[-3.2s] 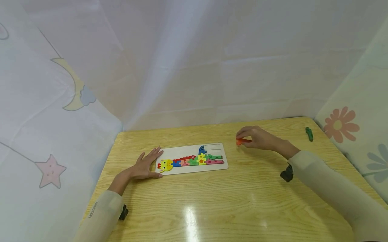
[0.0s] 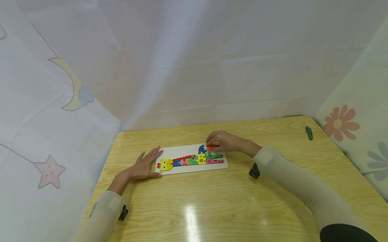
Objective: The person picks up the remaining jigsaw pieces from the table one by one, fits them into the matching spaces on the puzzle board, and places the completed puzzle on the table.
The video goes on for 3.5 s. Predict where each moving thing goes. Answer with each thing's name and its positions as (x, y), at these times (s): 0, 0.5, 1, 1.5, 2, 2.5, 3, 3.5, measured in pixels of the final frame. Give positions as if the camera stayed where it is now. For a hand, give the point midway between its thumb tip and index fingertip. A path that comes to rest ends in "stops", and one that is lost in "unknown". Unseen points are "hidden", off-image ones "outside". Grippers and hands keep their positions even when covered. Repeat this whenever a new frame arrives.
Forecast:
right hand: (213, 149) (212, 151) (211, 151) (210, 152) (211, 152) (215, 151) (220, 148) (229, 147)

